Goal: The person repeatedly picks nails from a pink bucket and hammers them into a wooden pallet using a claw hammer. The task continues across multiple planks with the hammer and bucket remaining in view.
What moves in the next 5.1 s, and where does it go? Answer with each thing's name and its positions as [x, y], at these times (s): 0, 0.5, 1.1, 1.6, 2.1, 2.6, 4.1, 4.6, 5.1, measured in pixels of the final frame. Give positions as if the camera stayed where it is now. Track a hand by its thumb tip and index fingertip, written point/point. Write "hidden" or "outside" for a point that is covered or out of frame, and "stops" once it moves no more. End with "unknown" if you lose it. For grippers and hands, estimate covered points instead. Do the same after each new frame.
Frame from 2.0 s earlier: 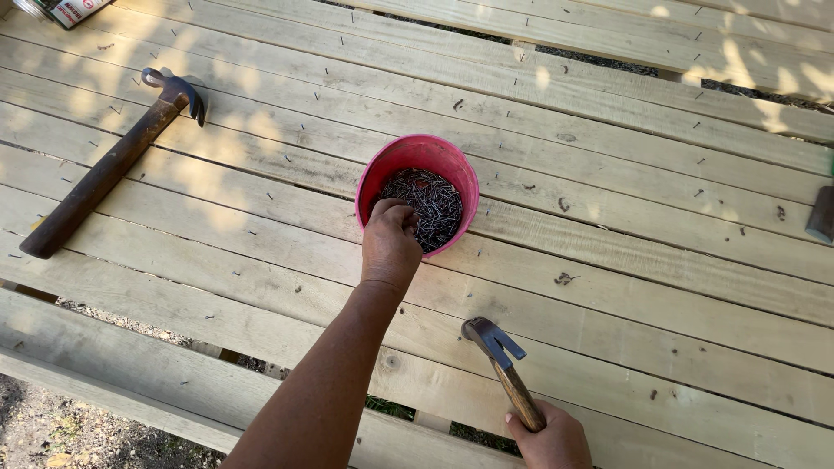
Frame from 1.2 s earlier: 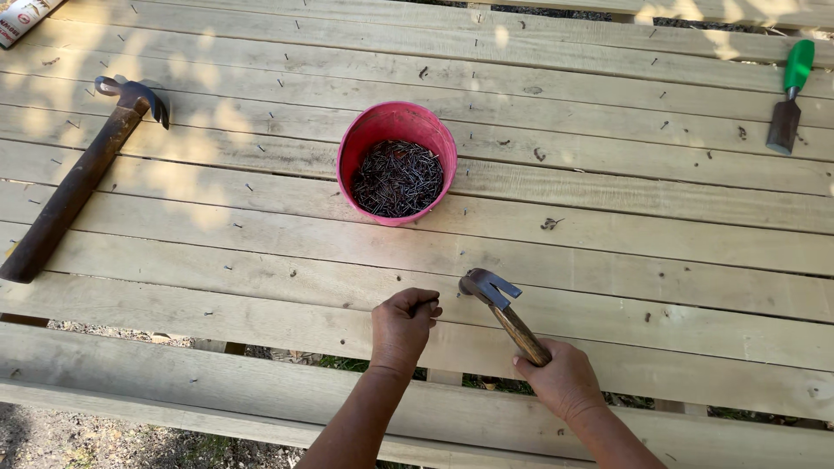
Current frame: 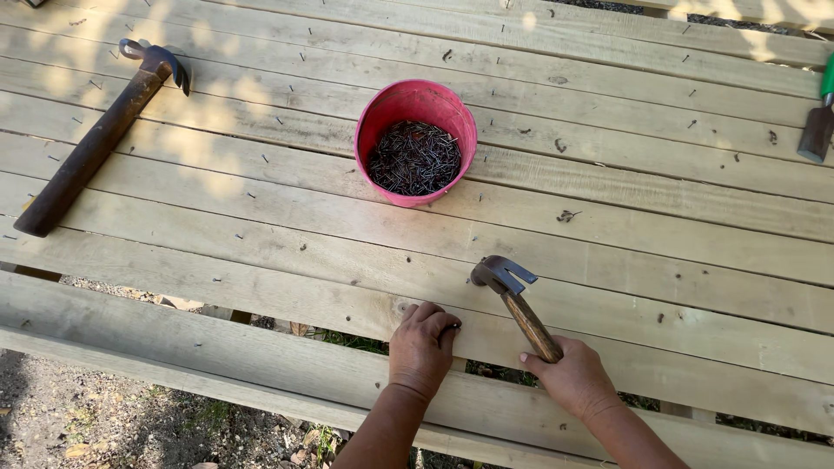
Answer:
claw hammer with light wooden handle: [516, 304] [525, 335] [526, 336] [540, 333] [529, 335] [533, 313] [522, 322] [522, 318] [522, 314]
small metal nail: hidden hidden hidden hidden hidden hidden hidden [417, 203] [425, 231]
left hand: [454, 328]/[454, 325] [457, 327]/[455, 326] [430, 325]/[433, 322] [431, 319]/[434, 319] [431, 323]/[435, 322] [435, 316]/[439, 315] [410, 214]/[411, 209] [413, 205]/[415, 195] [423, 229]/[427, 220]
right hand: [521, 358]/[541, 367] [523, 387]/[547, 392] [520, 385]/[545, 391] [524, 379]/[549, 390] [523, 390]/[548, 401] [529, 367]/[545, 373] [521, 365]/[527, 376] stops

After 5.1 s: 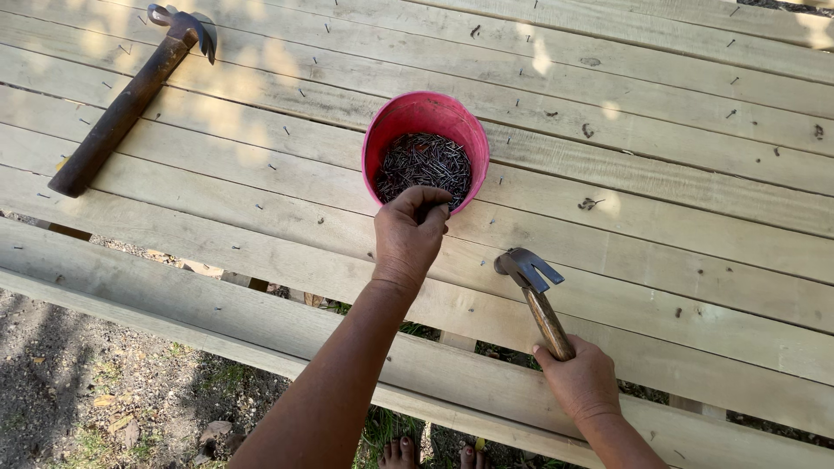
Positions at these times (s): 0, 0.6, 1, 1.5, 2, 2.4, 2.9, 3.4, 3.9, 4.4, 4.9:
claw hammer with light wooden handle: [538, 302] [549, 320] [540, 389] [537, 376] [548, 404] [548, 402] [545, 399] [542, 401] [530, 428] [508, 430] [509, 430]
small metal nail: [446, 212] [461, 308] [451, 327] [453, 334] [455, 357] [459, 368] [460, 372] [461, 370] [461, 371] [463, 369] [463, 365]
left hand: [444, 210]/[448, 201] [461, 308]/[461, 302] [449, 325]/[453, 319] [447, 335]/[457, 326] [451, 358]/[456, 356] [457, 368]/[460, 367] [459, 376]/[457, 374] [457, 373]/[458, 371] [457, 374]/[458, 372] [461, 364]/[463, 363] [459, 363]/[461, 359]
right hand: [532, 348]/[543, 360] [557, 370]/[571, 366] [565, 423]/[575, 413] [560, 422]/[571, 409] [566, 432]/[574, 422] [567, 430]/[577, 422] [567, 432]/[575, 422] [566, 431]/[575, 421] [524, 442]/[532, 433] [478, 431]/[492, 413] [484, 457]/outside

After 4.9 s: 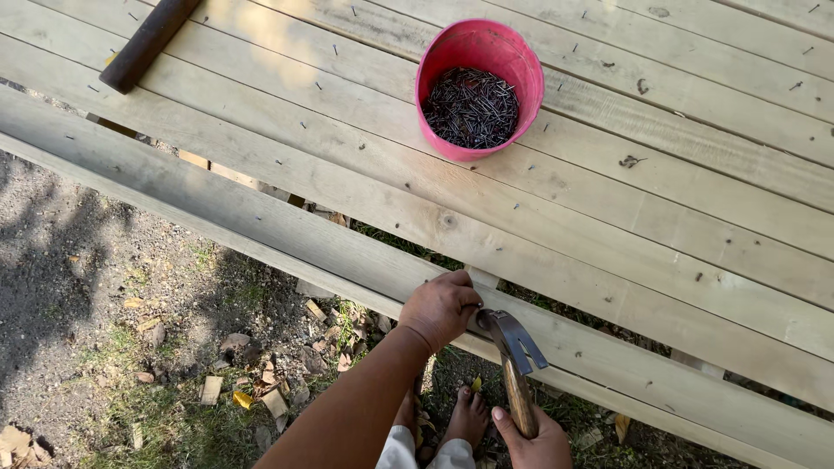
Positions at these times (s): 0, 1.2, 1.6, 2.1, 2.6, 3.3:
claw hammer with light wooden handle: [513, 371] [521, 360] [532, 332] [541, 329] [545, 326] [544, 315]
left hand: [476, 306]/[478, 302] [477, 302]/[477, 299] [454, 283]/[454, 274] [453, 278]/[454, 268] stops
right hand: [488, 391]/[499, 405] [501, 390]/[510, 405] [517, 370]/[531, 391] [528, 374]/[541, 390] [531, 372]/[555, 389] [539, 365]/[558, 377]

